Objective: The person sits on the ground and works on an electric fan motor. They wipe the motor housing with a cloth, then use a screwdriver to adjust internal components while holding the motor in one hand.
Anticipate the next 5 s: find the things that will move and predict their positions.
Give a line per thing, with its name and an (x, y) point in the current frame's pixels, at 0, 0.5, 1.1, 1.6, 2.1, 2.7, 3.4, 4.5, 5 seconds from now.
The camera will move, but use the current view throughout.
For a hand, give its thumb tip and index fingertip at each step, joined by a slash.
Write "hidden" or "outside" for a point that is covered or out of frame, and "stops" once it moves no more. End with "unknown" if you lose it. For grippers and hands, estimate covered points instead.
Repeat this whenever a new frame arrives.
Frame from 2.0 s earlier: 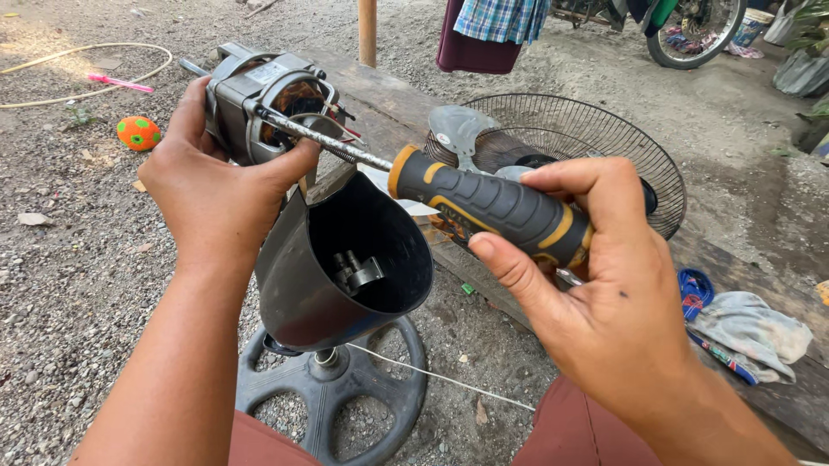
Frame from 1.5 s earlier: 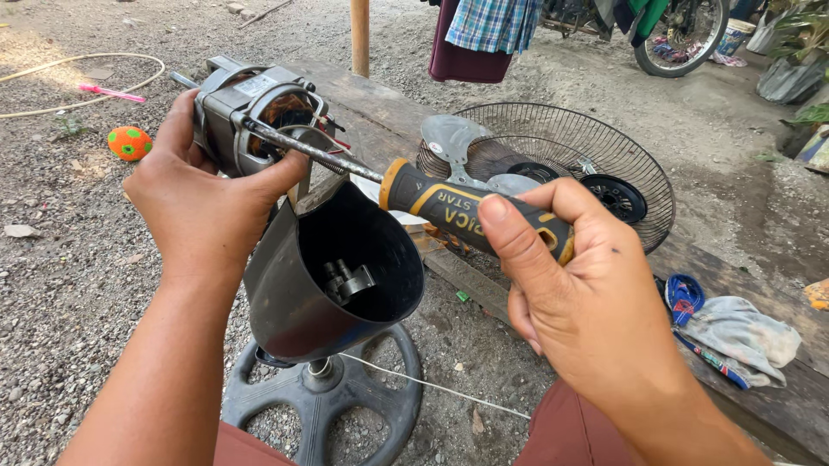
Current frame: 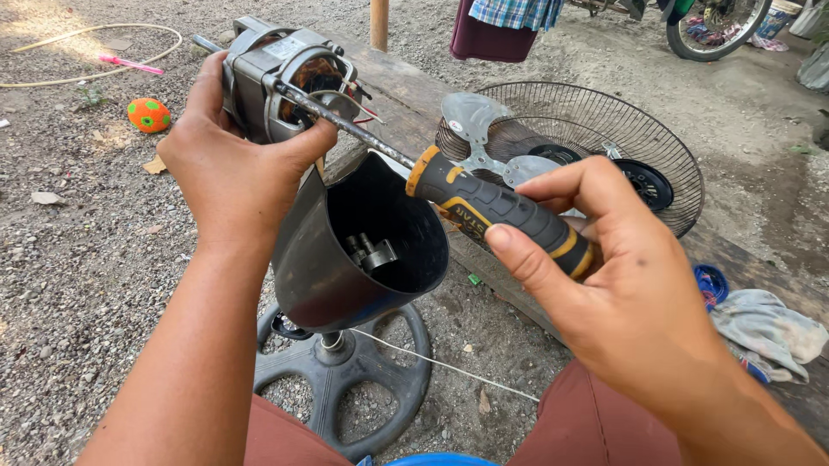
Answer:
black and yellow screwdriver: (443, 183) (450, 171) (460, 160) (459, 166) (452, 166) (448, 173) (455, 169) (449, 165) (449, 173)
left hand: (329, 110)/(260, 53) (328, 112)/(243, 49) (326, 116)/(254, 59) (329, 118)/(249, 57) (327, 116)/(250, 55) (330, 107)/(256, 50) (333, 112)/(246, 48) (327, 113)/(257, 57) (331, 116)/(241, 47)
right hand: (505, 237)/(526, 203) (536, 191)/(522, 209) (541, 169)/(528, 206) (536, 191)/(531, 205) (544, 156)/(531, 221) (507, 230)/(535, 195) (528, 208)/(539, 189) (540, 173)/(519, 204) (504, 224)/(530, 184)

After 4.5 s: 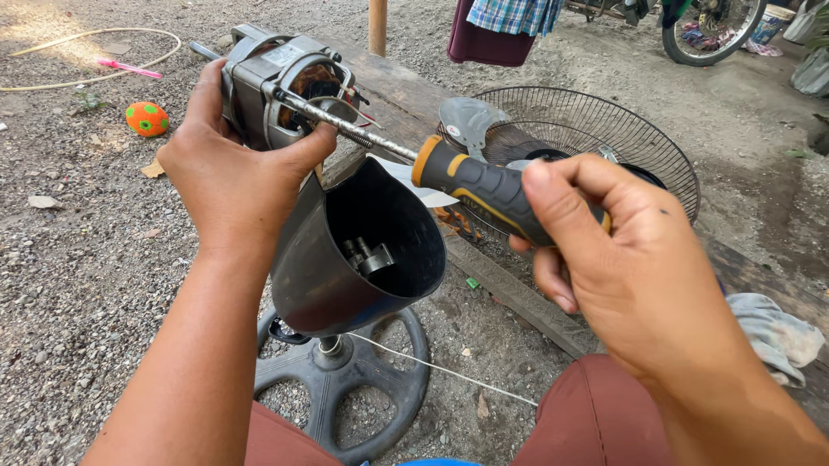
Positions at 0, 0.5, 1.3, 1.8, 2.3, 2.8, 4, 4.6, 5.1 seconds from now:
black and yellow screwdriver: (447, 170) (447, 177) (452, 175) (445, 190) (461, 153) (455, 170) (454, 165) stops
left hand: (326, 118)/(256, 63) (329, 121)/(240, 52) (333, 121)/(242, 58) stops
right hand: (536, 178)/(516, 208) (501, 228)/(527, 189) (511, 216)/(535, 190) (540, 176)/(499, 233) (546, 185)/(549, 196) (546, 211)/(538, 200) (558, 182)/(543, 214) (526, 220)/(566, 176) (538, 201)/(555, 179)

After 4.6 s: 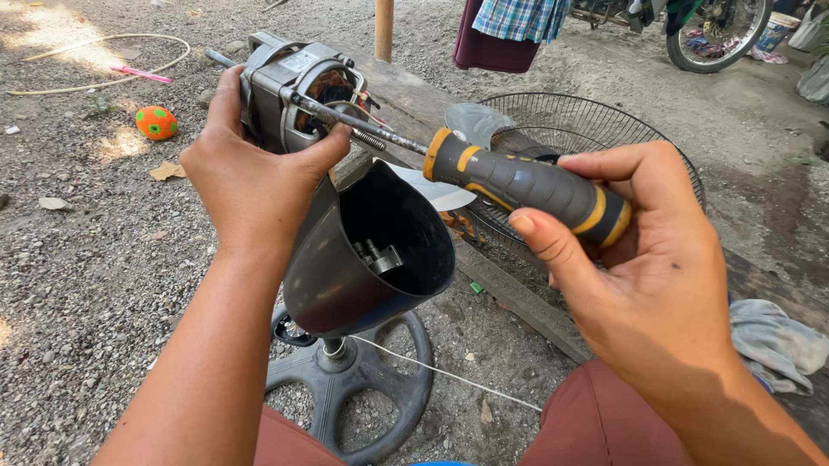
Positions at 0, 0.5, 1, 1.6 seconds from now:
right hand: (530, 220)/(569, 177) (541, 202)/(558, 181) (561, 168)/(543, 251) (550, 177)/(531, 219)

